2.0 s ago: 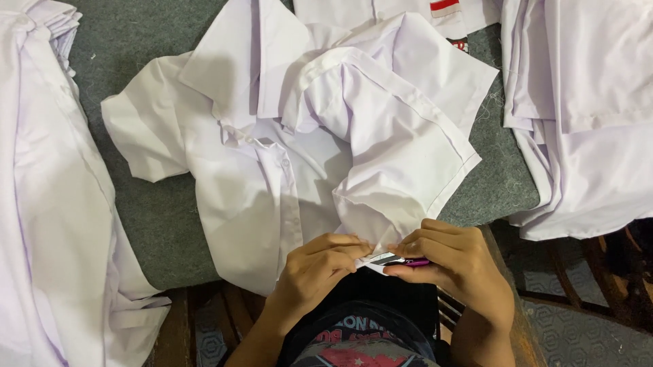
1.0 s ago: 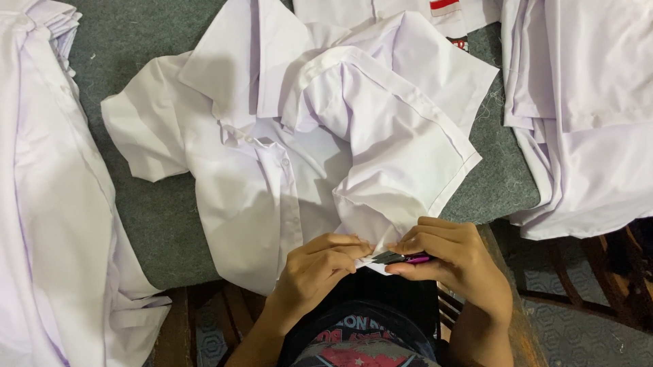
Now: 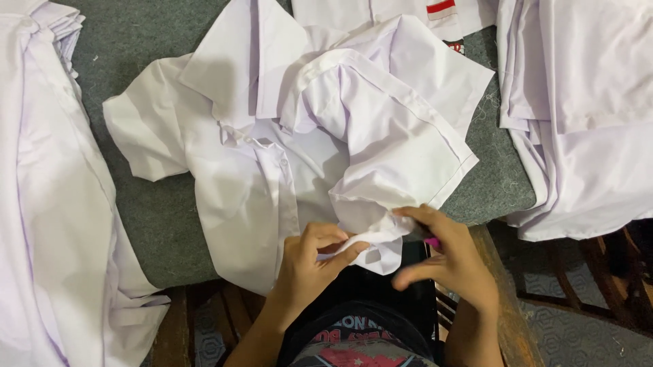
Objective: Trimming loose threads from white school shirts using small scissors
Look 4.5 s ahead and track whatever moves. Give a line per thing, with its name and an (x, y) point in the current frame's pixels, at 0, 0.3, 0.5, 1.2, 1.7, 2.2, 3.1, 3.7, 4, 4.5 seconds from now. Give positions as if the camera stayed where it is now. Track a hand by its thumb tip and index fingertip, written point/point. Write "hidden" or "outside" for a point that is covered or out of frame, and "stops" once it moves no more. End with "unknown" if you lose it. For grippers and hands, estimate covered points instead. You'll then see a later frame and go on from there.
white short-sleeved school shirt: (314, 153) (315, 155) (315, 158) (313, 155) (304, 105) (300, 111) (292, 121) (298, 124) (295, 135) (295, 139)
small magenta thread snips: (431, 241) (448, 229) (484, 213) (515, 183) (560, 126) (500, 153) (486, 137) (509, 162) (501, 197) (502, 194)
left hand: (363, 251)/(340, 234) (360, 243)/(360, 226) (310, 227)/(317, 224) (300, 192)/(291, 200) (208, 49)/(194, 53) (354, 188)/(351, 150) (335, 174)/(342, 190) (352, 215)/(359, 216) (345, 266)/(359, 259) (265, 252)/(265, 253)
right hand: (392, 289)/(397, 213) (423, 215)/(414, 205) (451, 202)/(453, 185) (460, 165)/(477, 151) (514, 85)/(536, 66) (470, 129)/(497, 92) (453, 121)/(456, 108) (478, 145)/(472, 134) (462, 186)/(468, 174) (469, 182)/(474, 176)

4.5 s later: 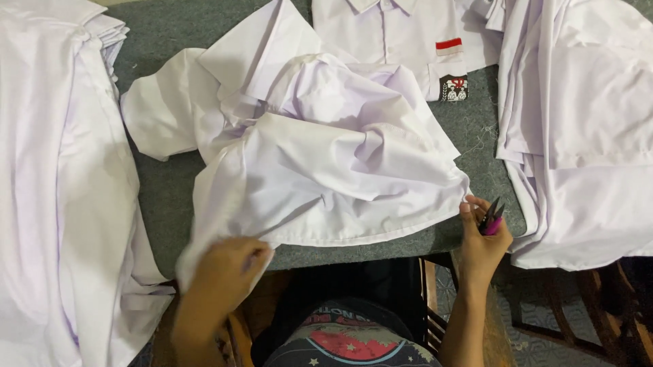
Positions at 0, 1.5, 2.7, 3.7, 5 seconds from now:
small magenta thread snips: (492, 218) (396, 269) (414, 229) (399, 248) (399, 250)
left hand: (269, 251)/(268, 252) (312, 218)/(323, 180) (349, 260)/(348, 261) (373, 225)/(364, 223) (368, 230)/(364, 226)
right hand: (462, 204)/(468, 199) (391, 259)/(373, 242) (406, 234)/(411, 223) (387, 256)/(391, 231) (386, 256)/(393, 240)

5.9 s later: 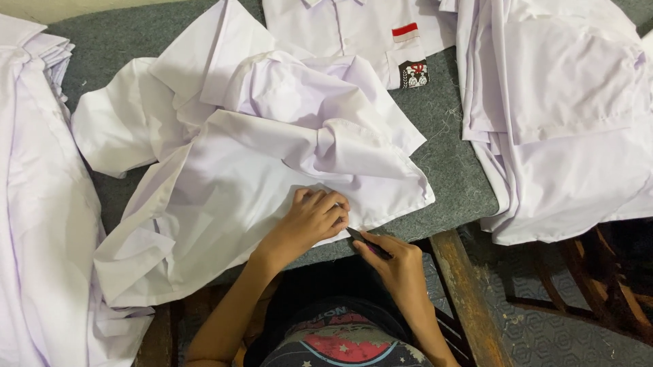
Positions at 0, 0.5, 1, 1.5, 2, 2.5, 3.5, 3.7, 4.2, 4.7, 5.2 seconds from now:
white short-sleeved school shirt: (260, 153) (260, 154) (260, 153) (258, 157) (261, 154) (281, 135) (266, 145) (273, 141) (271, 138) stops
small magenta thread snips: (368, 243) (368, 243) (388, 236) (371, 237) (362, 244) (407, 200) (377, 212) (320, 229) (261, 246) (248, 229) (250, 222)
left hand: (322, 211)/(338, 215) (327, 215)/(338, 218) (304, 217)/(337, 226) (345, 273)/(335, 278) (195, 245)/(209, 225) (230, 199)/(245, 174) (157, 239)/(160, 227) (138, 252)/(149, 242) (116, 251)/(124, 244) (108, 251)/(117, 242) (112, 256)/(119, 246)
right hand: (355, 248)/(360, 232) (355, 247)/(360, 234) (377, 246)/(386, 225) (348, 245)/(369, 236) (364, 242)/(345, 232) (413, 200)/(405, 193) (368, 205)/(359, 190) (314, 228)/(296, 211) (266, 238)/(246, 232) (243, 234)/(238, 224) (249, 226)/(243, 219)

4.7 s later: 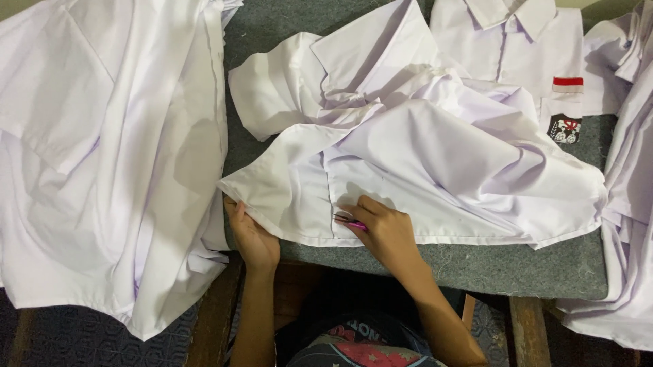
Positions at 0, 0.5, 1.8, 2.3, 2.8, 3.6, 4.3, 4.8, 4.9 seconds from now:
white short-sleeved school shirt: (410, 145) (410, 142) (414, 152) (419, 173) (404, 182) (403, 183) (399, 181) (391, 184) (394, 187)
small magenta thread snips: (351, 221) (353, 215) (452, 251) (445, 317) (438, 333) (577, 253) (477, 364) (492, 281) (496, 302)
left hand: (233, 196)/(239, 190) (234, 202)/(238, 194) (262, 200)/(256, 193) (369, 305)/(364, 313) (382, 347)/(362, 338) (296, 227)/(291, 195) (413, 278)/(438, 256) (410, 278)/(421, 267) (416, 288)/(433, 264)
right hand: (345, 224)/(344, 213) (351, 218)/(347, 210) (429, 257)/(437, 225) (412, 331)/(426, 330) (417, 354)/(406, 343) (549, 245)/(580, 276) outside/(437, 351) (465, 282)/(478, 271) (468, 300)/(486, 311)

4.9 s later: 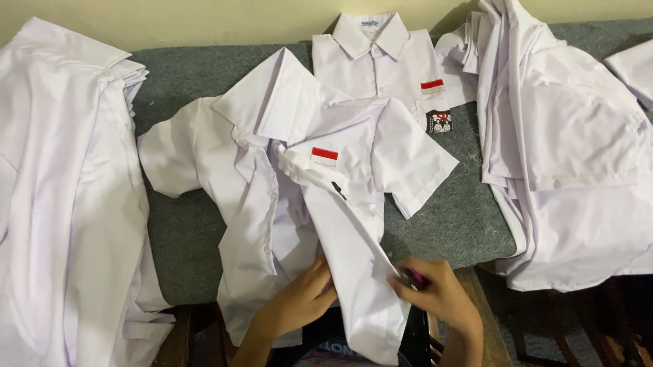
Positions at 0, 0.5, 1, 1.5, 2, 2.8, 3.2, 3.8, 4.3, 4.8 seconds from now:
white short-sleeved school shirt: (304, 202) (306, 202) (307, 205) (310, 209) (318, 217) (323, 217) (334, 207) (338, 206) (335, 210) (331, 210)
small magenta thread snips: (412, 277) (323, 349) (349, 307) (409, 212) (421, 254) (376, 143) (418, 101) (393, 121) (302, 177) (304, 186)
left hand: (344, 286)/(355, 260) (359, 364)/(362, 352) unknown
right hand: (389, 283)/(407, 288) (319, 366)/(315, 341) (339, 318)/(329, 309) (391, 219)/(408, 212) (410, 264)/(419, 250) (368, 148)/(376, 135) (413, 105)/(418, 101) (378, 121)/(382, 113) (308, 181)/(277, 154) (299, 190)/(279, 180)

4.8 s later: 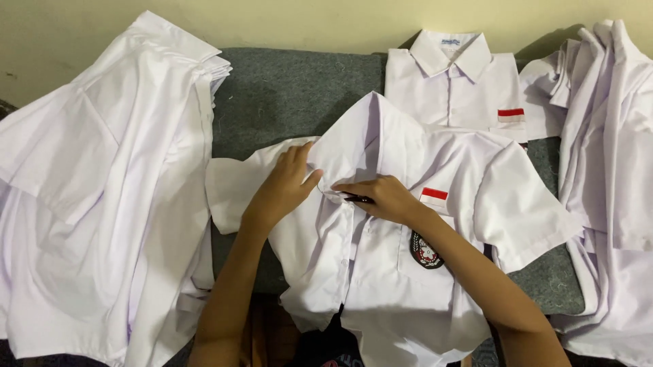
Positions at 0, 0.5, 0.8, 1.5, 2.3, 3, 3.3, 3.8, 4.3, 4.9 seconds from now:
white short-sleeved school shirt: (383, 226) (386, 215) (385, 210) (382, 205) stops
small magenta thread snips: (358, 198) (359, 191) (378, 178) (377, 200) (387, 189) (395, 180) (405, 154) (382, 170) (379, 176) (379, 179)
left hand: (319, 173)/(312, 148) (328, 133)/(326, 138) (328, 133)/(331, 135) (336, 136)/(339, 137) (339, 139)/(334, 134) (363, 170)/(362, 163) (363, 164)/(364, 156) (352, 161)/(341, 148) (351, 165)/(344, 158) (354, 168)/(345, 162)
right hand: (353, 200)/(335, 187) (356, 188)/(353, 180) (366, 176)/(368, 168) (366, 185)/(361, 180) (364, 179)/(362, 173) (373, 171)/(374, 165) (402, 152)/(392, 142) (372, 177)/(374, 163) (369, 183)/(371, 174) (369, 182)/(372, 176)

